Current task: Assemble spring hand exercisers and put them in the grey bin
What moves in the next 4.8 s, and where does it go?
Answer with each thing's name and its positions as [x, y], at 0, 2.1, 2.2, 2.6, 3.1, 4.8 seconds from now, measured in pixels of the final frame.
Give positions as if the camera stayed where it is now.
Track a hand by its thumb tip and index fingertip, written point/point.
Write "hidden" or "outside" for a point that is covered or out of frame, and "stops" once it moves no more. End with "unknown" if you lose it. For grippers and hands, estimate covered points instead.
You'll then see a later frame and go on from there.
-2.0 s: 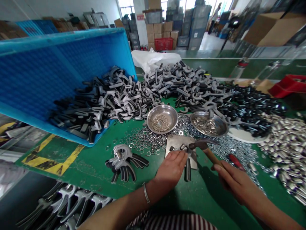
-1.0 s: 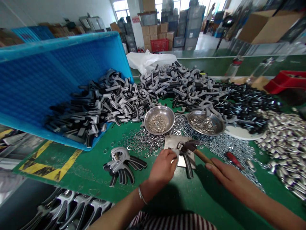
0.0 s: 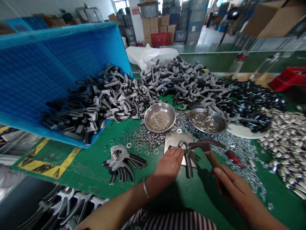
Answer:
claw hammer with wooden handle: [214, 162] [221, 178] [221, 178] hidden hidden [220, 171]
red-handled screwdriver: [237, 160] [243, 157] [251, 154] [200, 140] [185, 144] [228, 157]
grey and black hand exerciser: [185, 157] [185, 154] [185, 154] [184, 154] [181, 151] [184, 154]
left hand: [181, 160]/[186, 151] [181, 160]/[178, 152] [182, 159]/[179, 148] [183, 157]/[180, 147] [182, 155]/[180, 148] [170, 116]/[168, 117]
right hand: [214, 170]/[217, 183] [242, 161]/[250, 166] [242, 158]/[254, 161] [194, 140]/[195, 141] [183, 144]/[185, 144] [222, 185]/[222, 178]

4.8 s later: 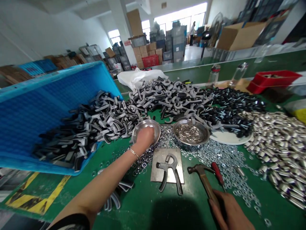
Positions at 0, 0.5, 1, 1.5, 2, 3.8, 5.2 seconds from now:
claw hammer with wooden handle: [207, 186] [198, 181] [198, 181] [199, 182] [200, 182] hidden [195, 197]
grey and black hand exerciser: [171, 171] [171, 171] [171, 171] [172, 170] [173, 169] [172, 170] [116, 187]
stack of grey and black hand exercisers: [116, 193] [116, 193] [116, 193] [116, 193] [116, 193] [116, 193] [91, 194]
left hand: [155, 132]/[154, 133] [149, 138]/[151, 138] [150, 138]/[150, 138] [169, 162]/[168, 164] [172, 166]/[171, 165] [161, 165]/[163, 164] [101, 199]/[103, 192]
right hand: [212, 202]/[212, 193] [202, 191]/[204, 184] stops

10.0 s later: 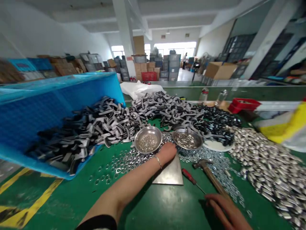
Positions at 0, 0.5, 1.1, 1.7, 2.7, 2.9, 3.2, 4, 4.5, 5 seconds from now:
silver metal spring cap: hidden [229, 170] [184, 171] [185, 169] [169, 165] [168, 167] [168, 169] [163, 175] [170, 169] [172, 177]
grey and black exerciser handle: hidden hidden hidden hidden hidden hidden hidden hidden [156, 173] [163, 184]
left hand: [175, 150]/[174, 152] [174, 149]/[174, 151] [171, 153]/[171, 154] [173, 149]/[173, 150] [166, 159]/[167, 158] [167, 167]/[167, 167] [165, 167]/[165, 167] [127, 139]/[129, 138] [154, 178]/[155, 168] [168, 186]/[166, 176]

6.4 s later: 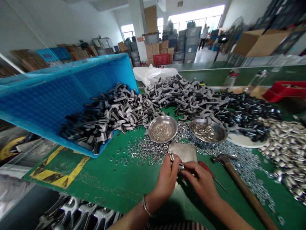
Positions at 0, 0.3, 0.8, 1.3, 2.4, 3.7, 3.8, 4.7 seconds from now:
silver metal spring cap: [172, 157] [170, 154] [183, 156] [173, 152] [178, 165] [168, 164] [166, 165] [165, 161]
grey and black exerciser handle: [179, 169] [178, 167] [189, 167] [182, 169] [185, 175] [176, 173] [174, 175] [171, 174]
black adjustment screw: hidden hidden [228, 133] [217, 147] [191, 174] [179, 174] [177, 175] [174, 174]
left hand: [177, 158]/[179, 161] [178, 155]/[178, 158] [191, 155]/[191, 161] [179, 152]/[181, 158] [184, 166]/[183, 168] [174, 164]/[174, 168] [173, 165]/[174, 169] [169, 164]/[168, 169]
right hand: [182, 170]/[181, 167] [189, 173]/[181, 161] [222, 133]/[224, 131] [218, 148]/[219, 142] [186, 173]/[188, 188] [181, 171]/[180, 185] [179, 170]/[178, 187] [174, 169]/[174, 186]

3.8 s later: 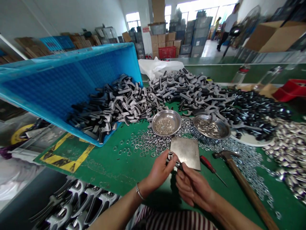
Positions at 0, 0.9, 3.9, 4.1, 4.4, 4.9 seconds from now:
claw hammer with wooden handle: [242, 180] [242, 180] [242, 180] [244, 172] [237, 169] [239, 168]
silver metal spring cap: [170, 157] [168, 153] [194, 149] stops
grey and black exerciser handle: [176, 167] [174, 166] hidden hidden [189, 148] [186, 152]
small metal pin: hidden hidden hidden hidden [191, 135] [184, 146]
left hand: [177, 157]/[177, 161] [173, 156]/[171, 160] [211, 127]/[211, 129] unknown

